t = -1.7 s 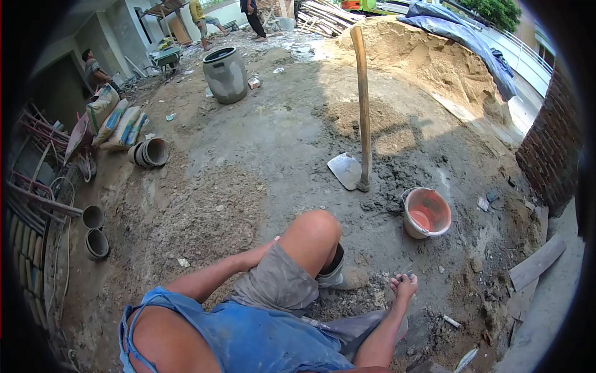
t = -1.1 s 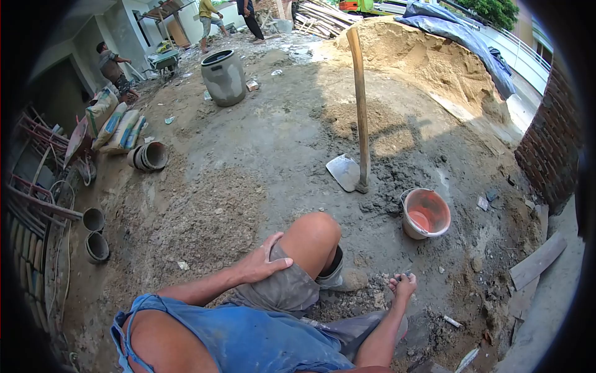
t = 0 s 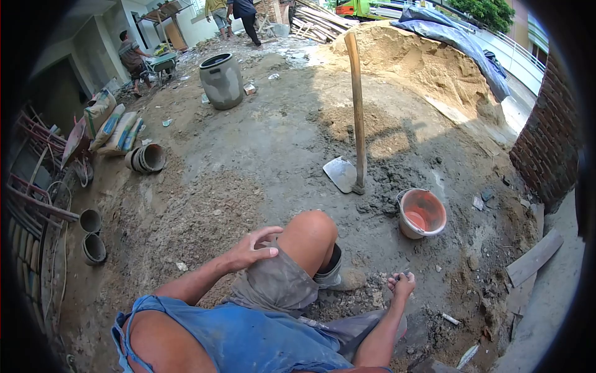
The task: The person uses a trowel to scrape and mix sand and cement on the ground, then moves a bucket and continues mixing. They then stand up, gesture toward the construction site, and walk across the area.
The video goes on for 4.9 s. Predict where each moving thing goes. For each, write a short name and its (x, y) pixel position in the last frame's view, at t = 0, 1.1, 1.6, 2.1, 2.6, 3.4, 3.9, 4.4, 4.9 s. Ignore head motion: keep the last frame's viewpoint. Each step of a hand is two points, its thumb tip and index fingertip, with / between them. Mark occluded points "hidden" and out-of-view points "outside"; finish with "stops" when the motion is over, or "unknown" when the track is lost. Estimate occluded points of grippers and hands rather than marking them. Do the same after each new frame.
left hand: (277, 248)/(280, 231) (306, 263)/(296, 216) (307, 255)/(298, 210) (308, 256)/(298, 210) (309, 255)/(300, 209) (242, 8)/outside (231, 34)/(223, 10) (264, 37)/(268, 14) (308, 106)/(331, 82)

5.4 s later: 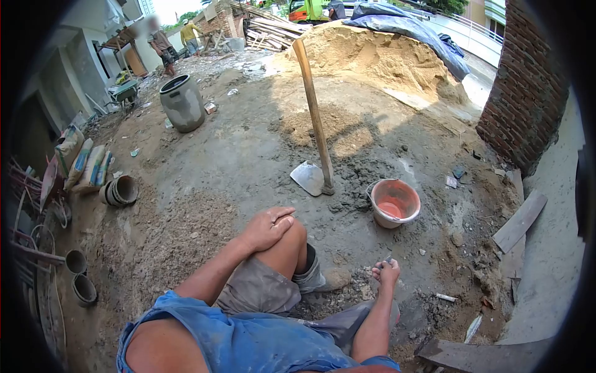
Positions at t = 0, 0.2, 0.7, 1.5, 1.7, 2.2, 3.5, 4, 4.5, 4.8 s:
left hand: (289, 218)/(292, 208) (291, 219)/(293, 210) (292, 221)/(295, 212) (295, 222)/(296, 214) (295, 222)/(295, 215) (293, 221)/(296, 214) (298, 220)/(300, 213) (301, 219)/(302, 213) unknown

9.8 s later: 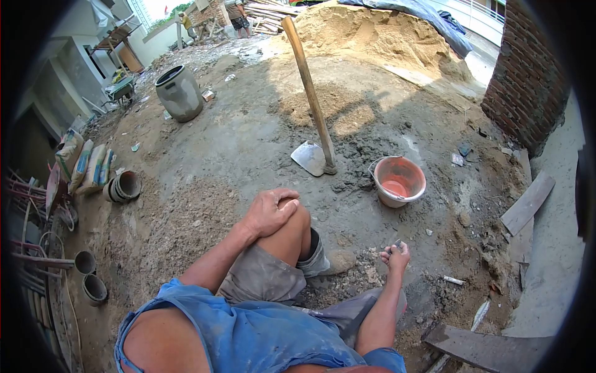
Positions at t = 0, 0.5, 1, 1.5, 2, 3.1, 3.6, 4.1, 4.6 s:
left hand: (294, 202)/(295, 194) (285, 190)/(281, 180) (214, 48)/(216, 26) (220, 33)/(218, 9) (232, 21)/(230, 27) (244, 23)/(241, 15) (234, 22)/(231, 26) outside (189, 309)/(232, 267)

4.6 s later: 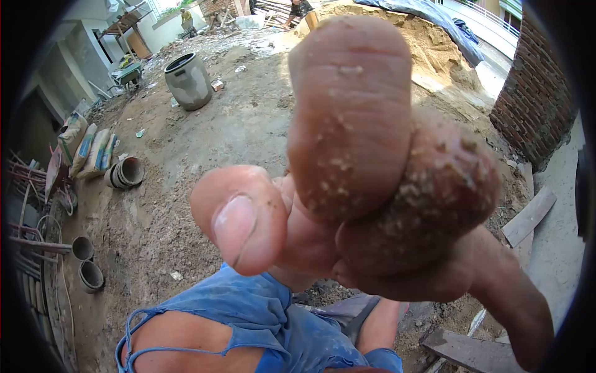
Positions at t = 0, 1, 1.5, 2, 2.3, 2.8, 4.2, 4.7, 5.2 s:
left hand: (368, 347)/(386, 287) (375, 369)/(407, 305) (427, 290)/(432, 239) (350, 147)/(346, 150) (348, 158)/(342, 156) (275, 256)/(258, 224) (283, 275)/(266, 220) (283, 271)/(265, 225) (242, 234)/(219, 204)

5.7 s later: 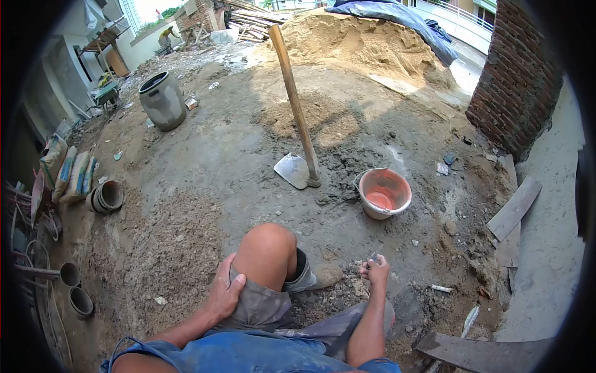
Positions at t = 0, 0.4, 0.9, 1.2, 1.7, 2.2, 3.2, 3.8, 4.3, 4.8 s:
small dark gray piece: (374, 257) (373, 256) (367, 258) (352, 265) (376, 268) (406, 288) (394, 278) (389, 276) (385, 274) (383, 273)
left hand: (241, 272)/(235, 253) (257, 277)/(238, 248) (263, 277)/(249, 251) (262, 273)/(255, 244) (271, 270)/(264, 238) (297, 269)/(287, 237) (274, 263)/(257, 235) (275, 262)/(256, 235) (267, 264)/(250, 236) unknown
right hand: (371, 258)/(371, 255) (370, 256)/(370, 253) (366, 260)/(370, 255) (353, 269)/(355, 262) (377, 272)/(382, 264) (403, 287)/(409, 283) (389, 278)/(391, 273) (386, 275)/(387, 271) (381, 274)/(383, 270) (379, 274)/(382, 269)

